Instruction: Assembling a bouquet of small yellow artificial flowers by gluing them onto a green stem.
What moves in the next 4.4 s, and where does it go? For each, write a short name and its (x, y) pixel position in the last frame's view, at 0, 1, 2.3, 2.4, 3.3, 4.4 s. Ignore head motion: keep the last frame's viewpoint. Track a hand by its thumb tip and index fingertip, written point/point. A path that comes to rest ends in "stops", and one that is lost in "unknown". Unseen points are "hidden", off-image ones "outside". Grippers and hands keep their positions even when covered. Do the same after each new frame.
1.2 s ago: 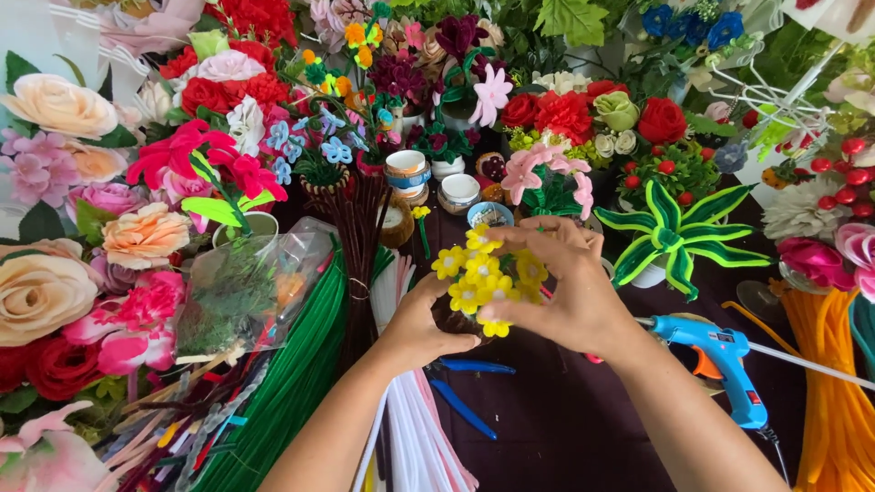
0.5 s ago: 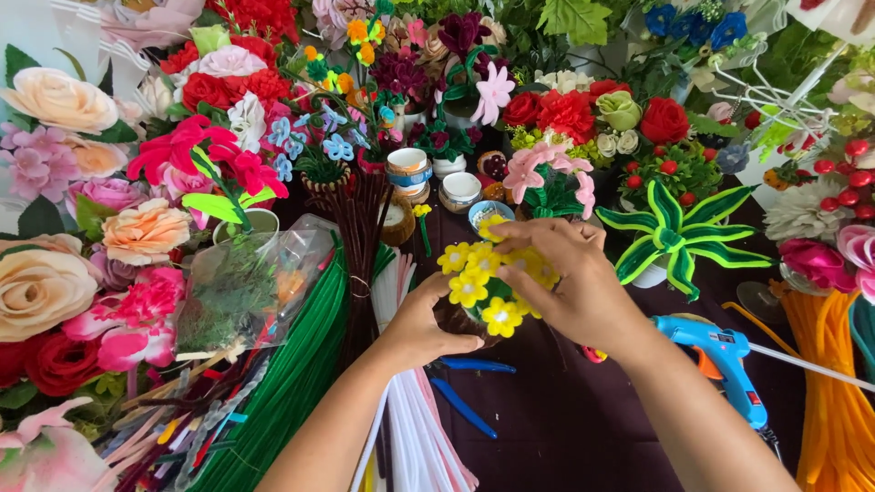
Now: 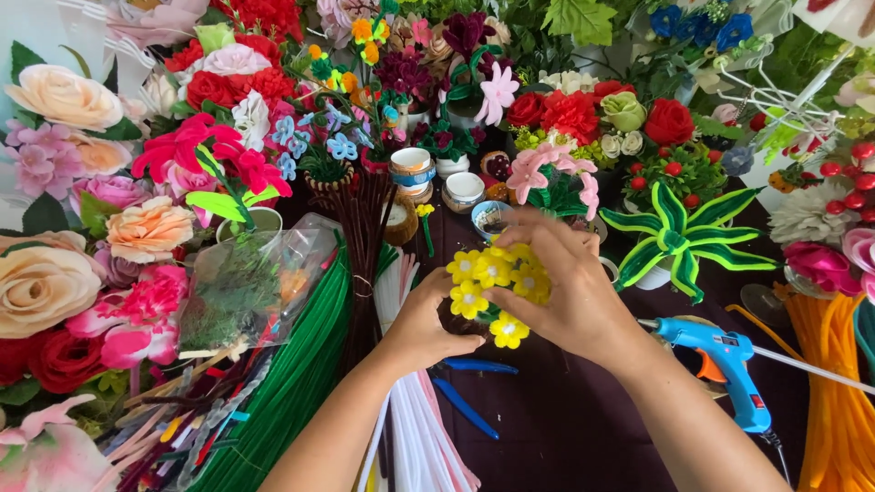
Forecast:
left hand: (472, 338)/(480, 294) (483, 347)/(487, 297) (475, 294)/(476, 265) (475, 286)/(478, 257) (467, 261)/(484, 247) (491, 294)/(496, 276)
right hand: (490, 297)/(497, 245) (489, 282)/(478, 278) (528, 299)/(518, 259) (533, 297)/(518, 261) (520, 297)/(513, 273) (531, 289)/(524, 267)

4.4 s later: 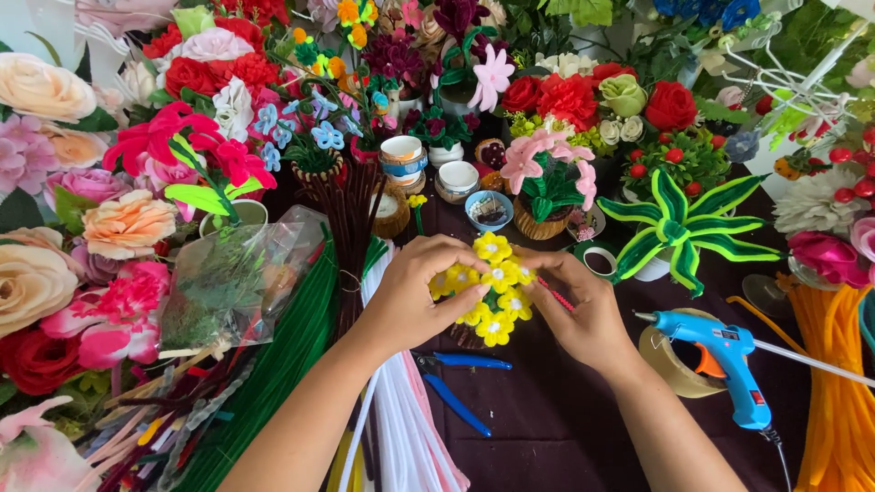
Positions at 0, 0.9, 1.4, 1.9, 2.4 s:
left hand: (482, 291)/(488, 272) (481, 245)/(494, 226) (467, 253)/(484, 239) (465, 273)/(476, 227) (435, 256)/(459, 254)
right hand: (525, 284)/(518, 262) (507, 305)/(519, 263) (501, 302)/(518, 272) stops

